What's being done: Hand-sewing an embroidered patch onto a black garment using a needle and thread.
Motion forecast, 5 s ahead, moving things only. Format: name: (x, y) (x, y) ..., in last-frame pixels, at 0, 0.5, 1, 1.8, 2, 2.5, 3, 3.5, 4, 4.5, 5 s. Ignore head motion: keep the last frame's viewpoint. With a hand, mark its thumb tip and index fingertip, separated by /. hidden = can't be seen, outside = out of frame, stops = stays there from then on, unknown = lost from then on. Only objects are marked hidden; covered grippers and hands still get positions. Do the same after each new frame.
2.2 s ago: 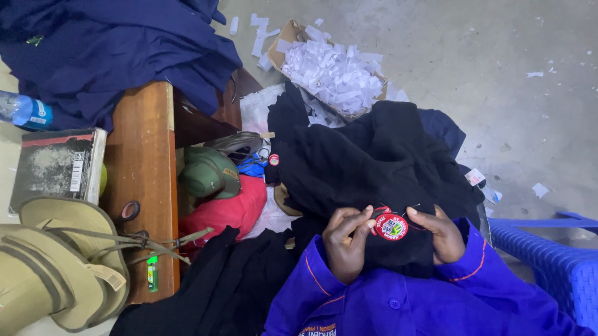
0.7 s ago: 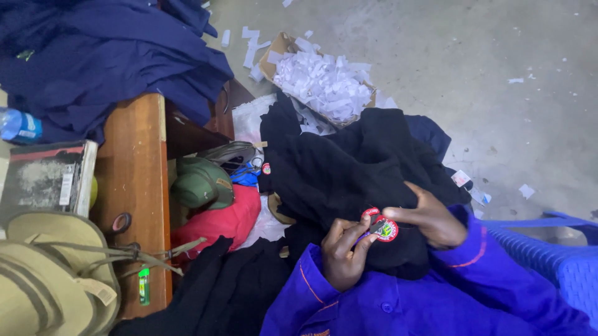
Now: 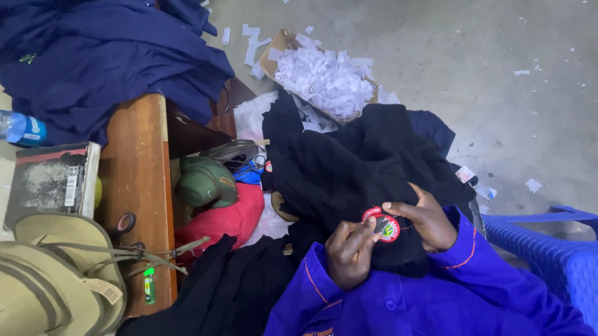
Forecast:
small thread snips with purple handle: (372, 231) (364, 230) (368, 226) (360, 216) (357, 215) (358, 212) (359, 213) (359, 213) (360, 211) (362, 219) (370, 241)
left hand: (376, 234)/(373, 220) (368, 231)/(363, 217) (369, 228)/(368, 217) (366, 225)/(371, 212) (363, 223)/(369, 217) (361, 219)/(367, 210) (361, 219)/(367, 211) (361, 219)/(367, 212) (364, 217)/(368, 212) (371, 222)/(376, 215) (376, 244)/(371, 229)
right hand: (383, 205)/(382, 191) (386, 206)/(388, 187) (388, 207)/(388, 188) (390, 204)/(389, 189) (389, 205)/(386, 191) (391, 204)/(388, 194) (391, 205)/(389, 196) (391, 202)/(388, 194) (388, 209)/(387, 196) (389, 210)/(392, 193) (396, 209)/(389, 194)

